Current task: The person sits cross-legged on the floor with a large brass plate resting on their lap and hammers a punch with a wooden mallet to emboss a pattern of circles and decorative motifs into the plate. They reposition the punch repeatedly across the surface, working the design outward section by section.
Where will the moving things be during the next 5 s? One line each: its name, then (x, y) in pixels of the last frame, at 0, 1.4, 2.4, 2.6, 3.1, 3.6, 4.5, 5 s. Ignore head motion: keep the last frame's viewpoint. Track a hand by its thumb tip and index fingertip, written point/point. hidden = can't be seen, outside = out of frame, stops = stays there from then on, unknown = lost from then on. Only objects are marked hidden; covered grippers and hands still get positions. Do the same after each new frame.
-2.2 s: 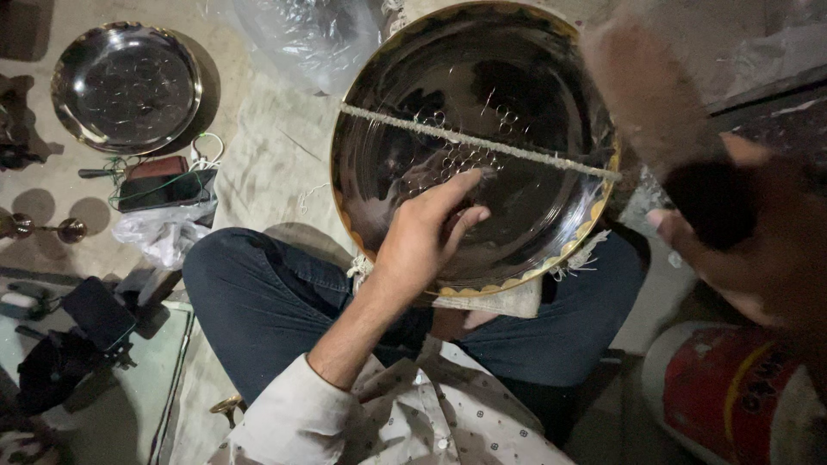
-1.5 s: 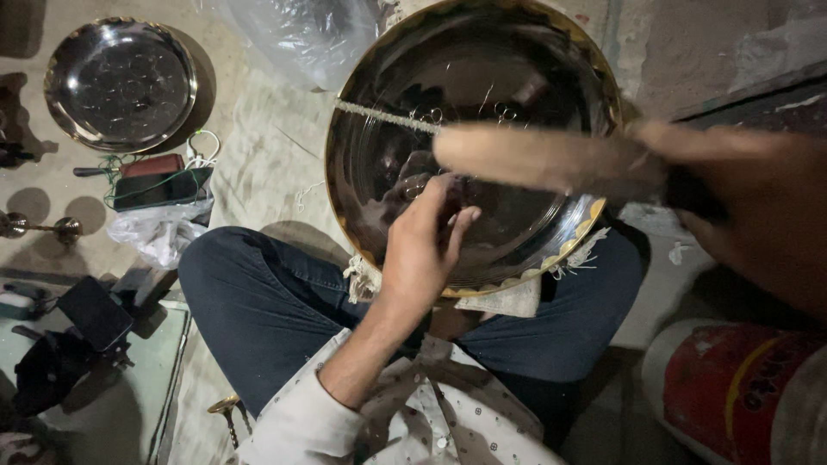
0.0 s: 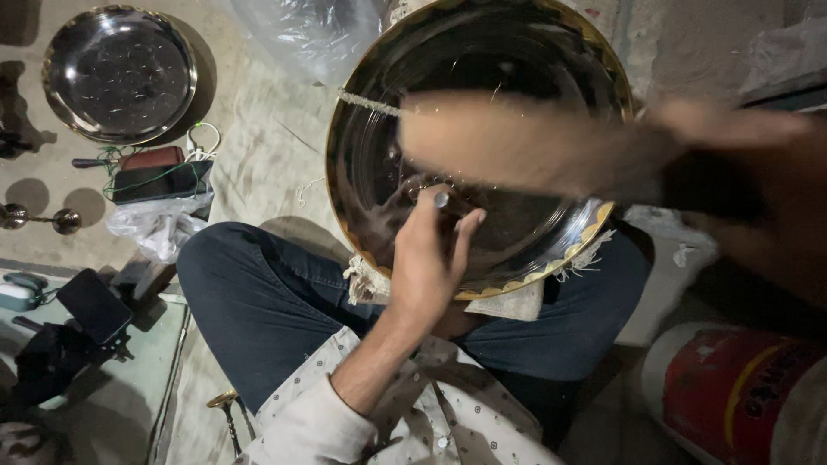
wooden mallet with dark handle: (575, 155) (705, 284) (637, 255) (645, 203) (665, 241) (639, 239) (761, 153) (629, 177)
small metal punch: (443, 207) (547, 228) (560, 211) (560, 209) (563, 222) (561, 217) (517, 185) (508, 184)
left hand: (478, 215)/(451, 194) (518, 239)/(567, 212) (524, 232)/(577, 200) (523, 230)/(572, 200) (525, 233)/(573, 211) (529, 226)/(577, 205) (514, 212)/(536, 171) (505, 211)/(520, 167)
right hand: (677, 198)/(654, 160) (626, 322)/(654, 315) (557, 321)/(618, 277) (564, 280)/(627, 229) (573, 294)/(629, 267) (589, 298)/(642, 258) (659, 258)/(687, 213) (659, 252)/(668, 186)

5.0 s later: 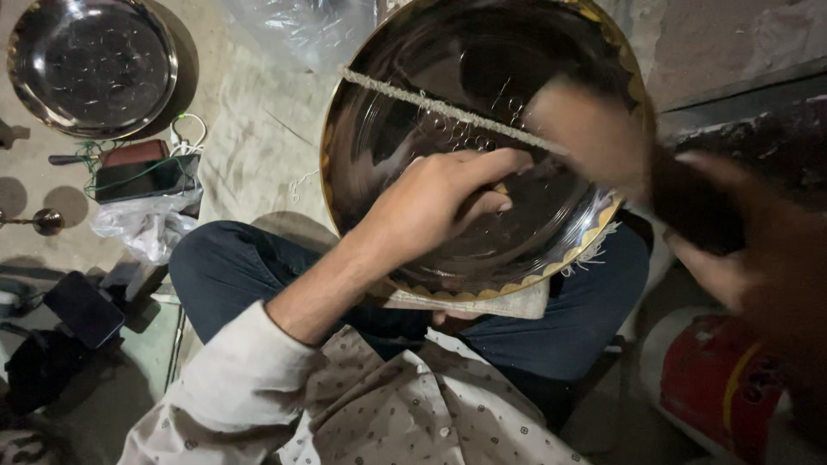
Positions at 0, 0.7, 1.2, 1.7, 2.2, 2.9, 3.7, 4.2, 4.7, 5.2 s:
wooden mallet with dark handle: (633, 165) (646, 97) (604, 151) (652, 127) (755, 109) (603, 152) (563, 124) (622, 124) (733, 176) (677, 224)
small metal punch: (512, 177) (495, 172) (477, 189) (491, 170) (501, 168) (464, 190) (441, 194) (477, 161) (511, 139) (553, 187)
left hand: (509, 205)/(524, 159) (497, 203)/(495, 157) (493, 208)/(489, 164) (500, 200)/(496, 149) (502, 203)/(500, 153) (488, 203)/(474, 164) (478, 192)/(450, 169) (493, 188)/(480, 142) (512, 181)/(517, 126) (526, 213)/(573, 174)
right hand: (663, 242)/(672, 174) (662, 194)/(667, 156) (678, 200)/(673, 151) (697, 204)/(696, 149) (689, 202)/(671, 145) (674, 214)/(654, 140) (668, 155)/(636, 90) (686, 179)/(659, 121) (660, 277)/(681, 227) (587, 291)/(642, 251)

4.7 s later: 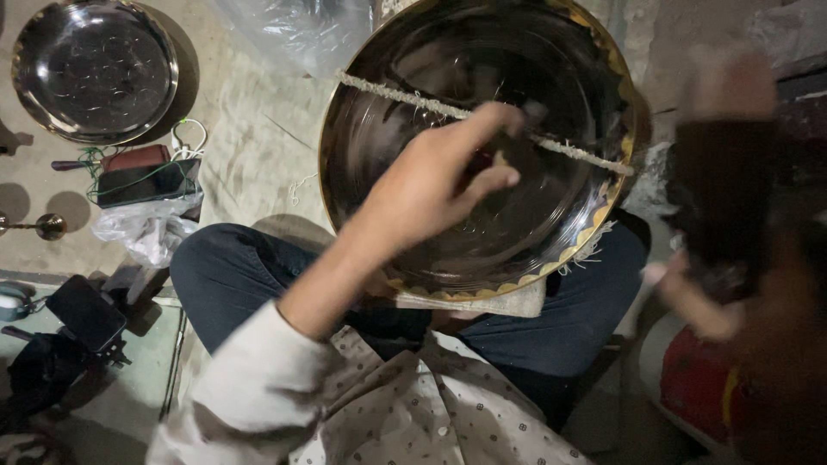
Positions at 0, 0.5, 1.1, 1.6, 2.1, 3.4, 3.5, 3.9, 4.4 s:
wooden mallet with dark handle: (728, 174) (673, 223) (737, 134) (603, 132) (573, 185) (634, 294) (615, 300) (618, 284) (727, 194)
small metal punch: (507, 139) (549, 187) (520, 165) (478, 172) hidden (558, 233) (556, 238) (551, 228) (511, 178)
left hand: (508, 181)/(512, 127) (523, 213)/(568, 173) (515, 197)/(531, 152) (495, 196)/(493, 150) (475, 204)/(459, 185) (518, 232)/(569, 226) (522, 231)/(576, 230) (517, 230)/(566, 218) (503, 207)/(517, 167)
right hand: (658, 276)/(677, 225) (586, 290)/(639, 250) (646, 229)/(687, 178) (658, 185)/(661, 132) (687, 208)/(657, 160) (565, 342)/(606, 323) (554, 343)/(593, 332) (559, 336)/(597, 316) (639, 262)/(666, 259)

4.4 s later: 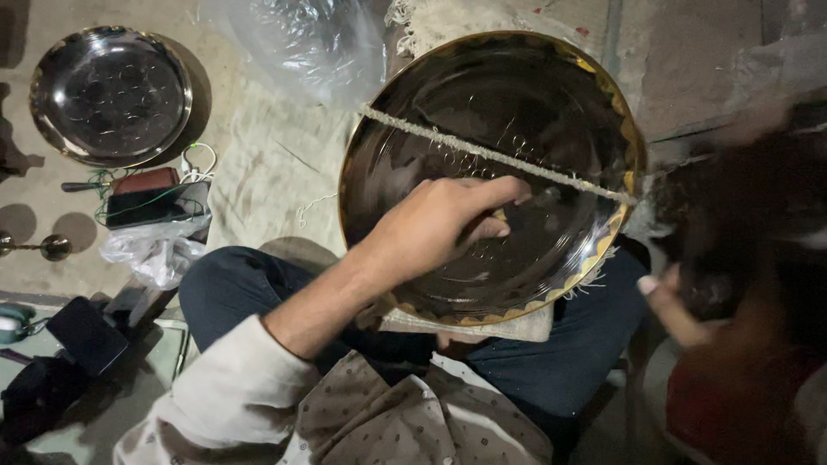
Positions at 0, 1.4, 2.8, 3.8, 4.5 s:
wooden mallet with dark handle: (724, 220) (590, 186) (664, 295) (601, 209) (639, 224)
small metal punch: (517, 204) (452, 219) (552, 242) (474, 215) (521, 212)
left hand: (509, 231)/(523, 193) (485, 221)/(467, 194) (518, 258)/(561, 229) (487, 233)/(485, 194) (505, 243)/(520, 197)
right hand: (641, 285)/(667, 282) (705, 223)/(673, 175) (591, 337)/(615, 323) (667, 270)/(676, 210) (665, 301)/(685, 235)

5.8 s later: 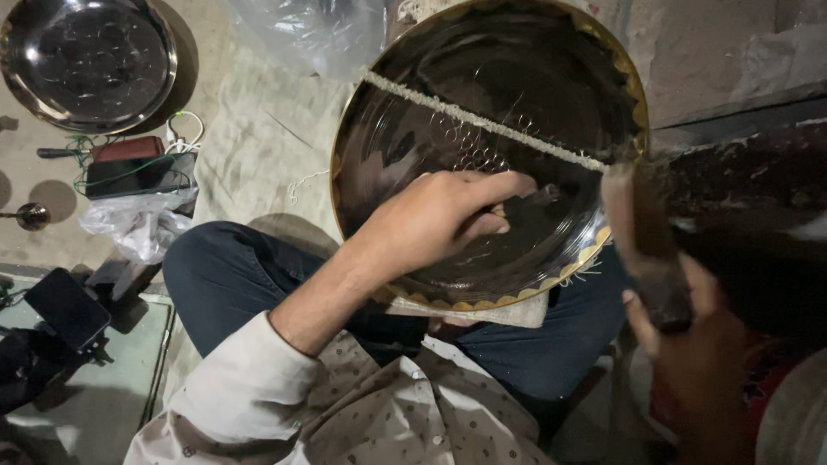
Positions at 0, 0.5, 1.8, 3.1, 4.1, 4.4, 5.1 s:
wooden mallet with dark handle: (645, 245) (662, 189) (634, 232) (650, 212) (623, 192) (613, 182) (605, 135)
small metal punch: (530, 200) (519, 198) (495, 176) (532, 186) (505, 182) (442, 177) (458, 182)
left hand: (511, 229)/(534, 181) (504, 228)/(521, 184) (497, 207)/(509, 155) (506, 214)/(535, 171) (494, 214)/(509, 166) (475, 192)/(446, 158) (478, 200)/(457, 164)
right hand: (630, 303)/(681, 264) (649, 270)/(663, 224) (614, 300)/(645, 252) (628, 274)/(662, 238) (653, 276)/(663, 228) (673, 243)/(671, 174) (685, 209)/(665, 166)

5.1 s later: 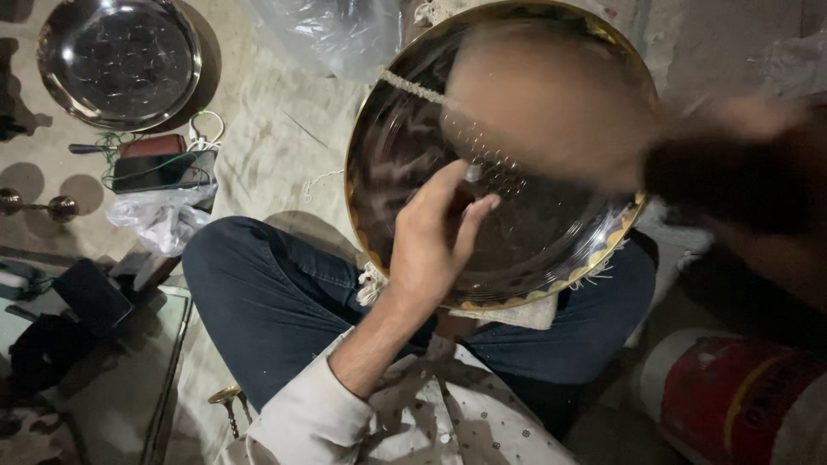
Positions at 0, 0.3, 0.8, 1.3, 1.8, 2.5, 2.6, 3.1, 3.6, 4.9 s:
wooden mallet with dark handle: (620, 139) (684, 162) (672, 256) (626, 286) (632, 214) (696, 126) (621, 155) (609, 151) (648, 191) (613, 233)
small metal punch: (469, 183) (522, 177) (560, 213) (560, 238) (503, 171) (498, 176) (480, 184) (459, 194) (497, 193) (501, 173)
left hand: (489, 202)/(469, 166) (513, 206)/(527, 154) (528, 225)/(581, 197) (510, 224)/(571, 226) (506, 205)/(505, 151) (497, 205)/(494, 159) (496, 201)/(485, 158) (483, 208)/(460, 178) (506, 218)/(518, 172) (499, 210)/(501, 154)
right hand: (701, 216)/(681, 172) (694, 218)/(720, 190) (632, 300)/(657, 293) (598, 327)/(640, 318) (640, 268)/(670, 228) (693, 223)/(711, 195) (689, 212)/(709, 193) (695, 207)/(692, 160) (704, 252)/(706, 196) (620, 289)/(652, 248)

